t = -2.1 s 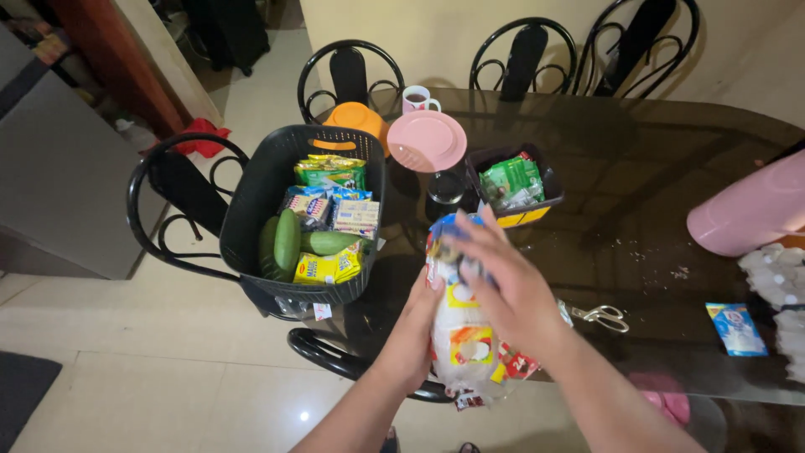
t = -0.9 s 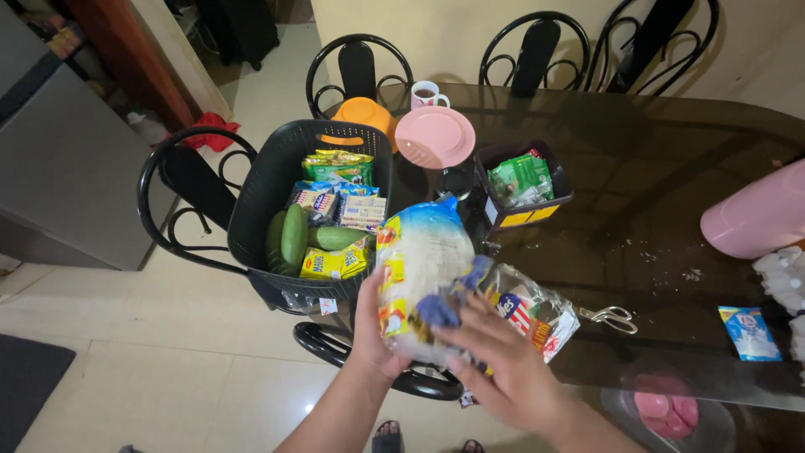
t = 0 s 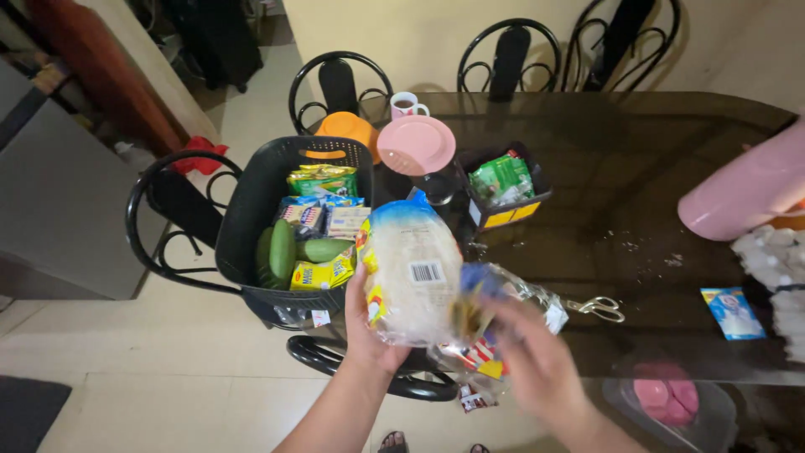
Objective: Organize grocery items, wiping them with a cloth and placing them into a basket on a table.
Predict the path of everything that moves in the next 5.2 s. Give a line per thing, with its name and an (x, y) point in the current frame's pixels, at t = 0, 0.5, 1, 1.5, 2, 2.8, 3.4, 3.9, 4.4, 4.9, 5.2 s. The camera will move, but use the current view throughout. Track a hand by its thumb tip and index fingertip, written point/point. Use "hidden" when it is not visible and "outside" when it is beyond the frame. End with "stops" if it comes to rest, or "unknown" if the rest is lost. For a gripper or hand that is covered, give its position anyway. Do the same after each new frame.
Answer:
bag of white noodles with blue and yellow print: (410, 271) (430, 270) (437, 284) (472, 322) (466, 325) (446, 275) (436, 281) (428, 269) (460, 305) (428, 289) (400, 294)
blue and yellow patterned cloth: (475, 302) (498, 294) (473, 299) (495, 203) (482, 233) (525, 247) (552, 256) (490, 309) (505, 223) (489, 256) (515, 273)
left hand: (362, 266)/(406, 244) (391, 270)/(427, 248) (399, 283)/(437, 270) (463, 330)/(445, 274) (471, 343)/(451, 271) (441, 293)/(408, 245) (401, 279)/(434, 266) (404, 271)/(414, 244) (431, 299)/(434, 263) (405, 285)/(411, 263) (382, 296)/(381, 274)
right hand: (497, 338)/(478, 308) (497, 336)/(498, 306) (477, 340)/(473, 306) (492, 228)/(484, 207) (470, 266)/(471, 253) (510, 273)/(484, 277) (587, 234)/(552, 226) (491, 309)/(474, 289) (523, 246)/(528, 217) (502, 283)/(499, 266) (511, 285)/(514, 264)

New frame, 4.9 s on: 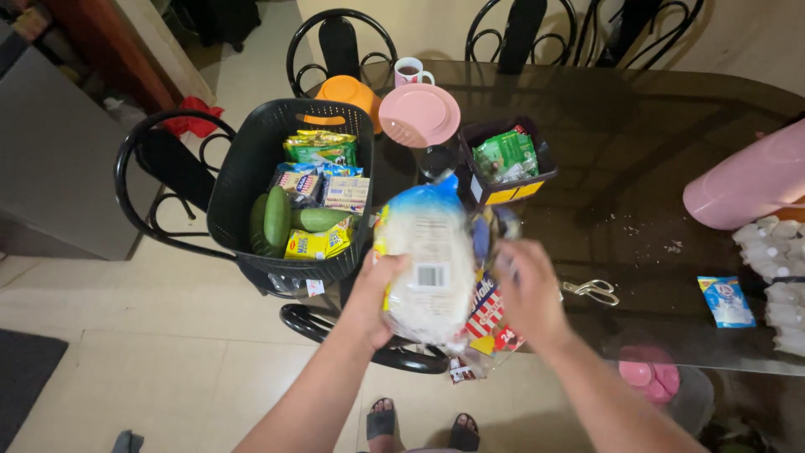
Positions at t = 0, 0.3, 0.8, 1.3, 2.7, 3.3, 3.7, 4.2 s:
bag of white noodles with blue and yellow print: (425, 264) (398, 268) (414, 309) (408, 299) (667, 170) stops
blue and yellow patterned cloth: (491, 233) (515, 252) (482, 259) (460, 244) hidden (458, 243) (458, 243) hidden
large black plastic basket: (293, 190) (293, 190) (293, 190) (293, 190) (307, 179) (309, 184) (336, 158) (553, 171)
SkyFlakes cracker package: (491, 315) (491, 315) (477, 308) (467, 304) (450, 298) stops
left hand: (402, 259)/(409, 237) (378, 269)/(378, 247) (400, 313)/(386, 292) (394, 307)/(378, 290) (223, 182)/(221, 173) (232, 184)/(233, 176) (244, 151)/(245, 142) (465, 151)/(459, 139)
right hand: (502, 261)/(500, 244) (511, 264)/(515, 243) (467, 294)/(474, 263) (451, 271)/(455, 258) (355, 167)/(369, 147) (377, 198)/(384, 195) (415, 175)/(420, 174) (640, 200)/(634, 198)

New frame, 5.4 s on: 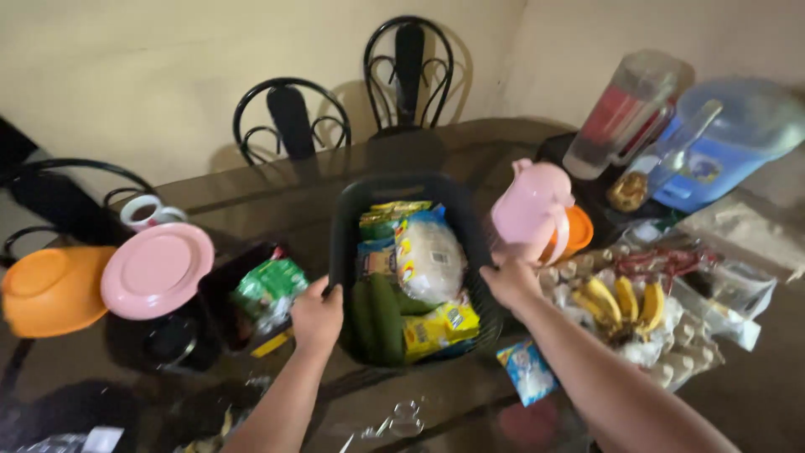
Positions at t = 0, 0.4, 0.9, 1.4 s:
large black plastic basket: (413, 271) (412, 257) (419, 250) (442, 216)
pink thermos jug: (531, 209) (531, 209) (517, 213) (513, 177)
left hand: (339, 286)/(331, 277) (341, 271)/(332, 266) (350, 263)/(342, 258) (380, 230)/(370, 223)
right hand: (483, 268)/(495, 255) (511, 262)/(507, 262) (541, 236)/(547, 237) (543, 191)/(546, 189)

